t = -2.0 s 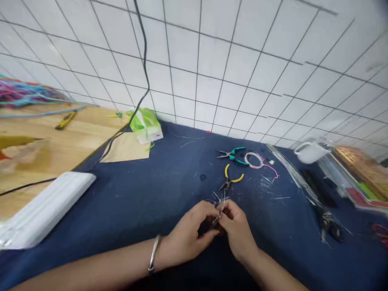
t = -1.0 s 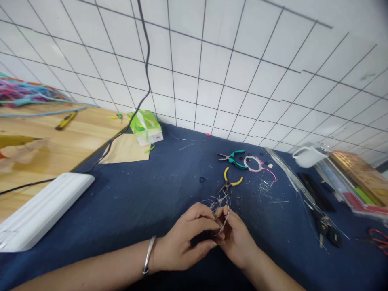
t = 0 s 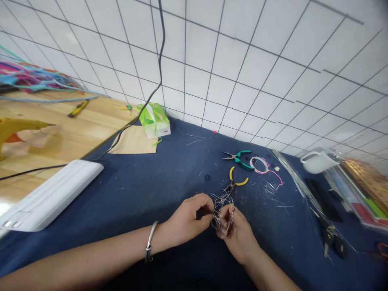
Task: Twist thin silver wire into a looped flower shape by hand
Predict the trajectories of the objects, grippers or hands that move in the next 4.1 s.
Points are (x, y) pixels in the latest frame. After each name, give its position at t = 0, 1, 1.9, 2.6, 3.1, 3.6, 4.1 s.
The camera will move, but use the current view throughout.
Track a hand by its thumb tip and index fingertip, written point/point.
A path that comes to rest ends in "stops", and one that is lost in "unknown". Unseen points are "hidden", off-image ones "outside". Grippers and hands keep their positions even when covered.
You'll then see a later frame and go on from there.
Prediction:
looped silver wire flower: (222, 214) (224, 210) (220, 209) (228, 209) (226, 211) (227, 214) (224, 217)
left hand: (208, 215)/(212, 215) (210, 211)/(213, 212) (207, 191)/(213, 198) (218, 218)/(228, 215) (216, 218)/(225, 220) (216, 221)/(220, 222) (212, 220)/(219, 214)
right hand: (231, 206)/(224, 217) (235, 201)/(226, 213) (229, 207)/(223, 210) (228, 209)/(226, 207) (229, 208)/(223, 207) (233, 205)/(228, 216) (228, 207)/(224, 217)

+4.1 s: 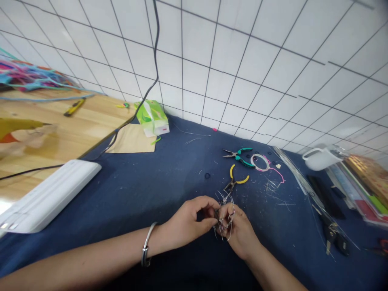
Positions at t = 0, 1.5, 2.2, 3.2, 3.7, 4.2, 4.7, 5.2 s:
looped silver wire flower: (224, 217) (220, 213) (226, 214) (223, 211) (218, 212) (218, 211) (221, 211) (220, 221)
left hand: (213, 220)/(219, 214) (215, 203)/(212, 209) (215, 206)/(218, 209) (215, 217)/(212, 214) (210, 212)/(209, 210) (209, 211)/(210, 210) (211, 210)/(212, 208) (212, 225)/(215, 225)
right hand: (229, 207)/(225, 217) (229, 214)/(229, 209) (236, 208)/(232, 210) (232, 210)/(229, 211) (227, 215)/(226, 211) (227, 215)/(226, 212) (237, 210)/(242, 200) (228, 223)/(225, 223)

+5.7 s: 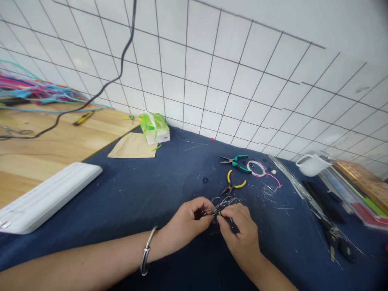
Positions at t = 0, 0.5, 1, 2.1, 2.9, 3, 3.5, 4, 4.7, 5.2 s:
left hand: (213, 217)/(213, 216) (211, 215)/(211, 216) (211, 219)/(212, 219) (211, 218)/(211, 219) (210, 217)/(211, 218) (210, 216)/(210, 217) (210, 218)/(210, 219) (211, 219)/(209, 220) (206, 217)/(208, 219) (207, 222)/(214, 225)
right hand: (223, 218)/(220, 219) (226, 217)/(223, 217) (220, 223)/(214, 223) (217, 229)/(210, 228) (221, 224)/(216, 228) (222, 223)/(217, 227) (225, 217)/(223, 220) (228, 213)/(227, 213) (232, 219)/(222, 211) (220, 219)/(213, 221)

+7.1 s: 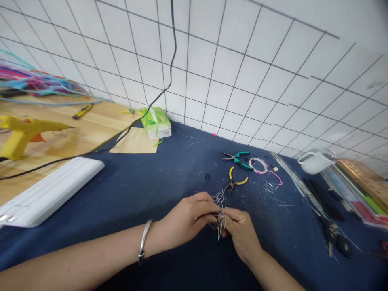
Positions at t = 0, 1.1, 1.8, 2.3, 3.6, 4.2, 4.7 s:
left hand: (214, 215)/(223, 214) (214, 212)/(212, 215) (215, 215)/(221, 220) (212, 215)/(218, 216) (210, 216)/(212, 218) (210, 214)/(211, 215) (217, 209)/(214, 206)
right hand: (220, 214)/(214, 218) (217, 216)/(214, 220) (216, 221)/(217, 223) (217, 223)/(216, 224) (216, 224)/(214, 223) (217, 222)/(220, 226) (228, 220)/(231, 223)

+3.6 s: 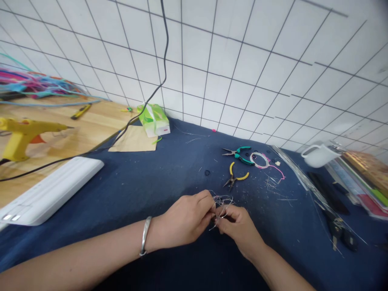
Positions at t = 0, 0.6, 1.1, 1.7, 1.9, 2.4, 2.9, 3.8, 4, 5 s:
looped silver wire flower: (219, 208) (220, 206) (218, 209) (217, 216) (219, 221) (220, 223) (216, 221) (205, 230) (205, 233) (210, 231)
left hand: (209, 213)/(211, 214) (209, 210)/(210, 211) (215, 205)/(212, 202) (212, 207)/(203, 201) (212, 220)/(207, 210) (214, 207)/(213, 208) (217, 209)/(221, 207) (212, 212)/(221, 192) (212, 217)/(223, 197) (215, 212)/(211, 203)
right hand: (215, 220)/(213, 220) (215, 218)/(219, 222) (227, 216)/(230, 219) (229, 211)/(224, 211) (229, 210)/(225, 210) (232, 212)/(226, 213) (228, 216)/(222, 220) (225, 225)/(215, 219) (226, 226)/(217, 217) (228, 221)/(223, 223)

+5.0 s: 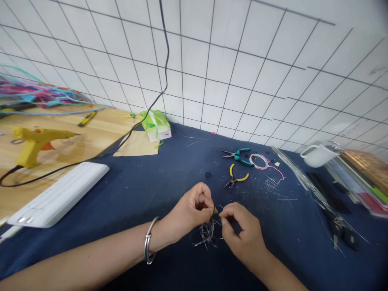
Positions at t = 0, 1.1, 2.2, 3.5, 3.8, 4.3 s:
looped silver wire flower: (210, 229) (207, 234) (206, 236) (219, 221) (220, 217) (220, 217)
left hand: (215, 211)/(211, 203) (215, 210)/(211, 202) (211, 225)/(212, 229) (216, 213)/(214, 213) stops
right hand: (227, 219)/(222, 221) (225, 221)/(221, 221) (224, 222)/(218, 221) (226, 216)/(221, 220) (225, 215)/(218, 214) (227, 216)/(225, 221)

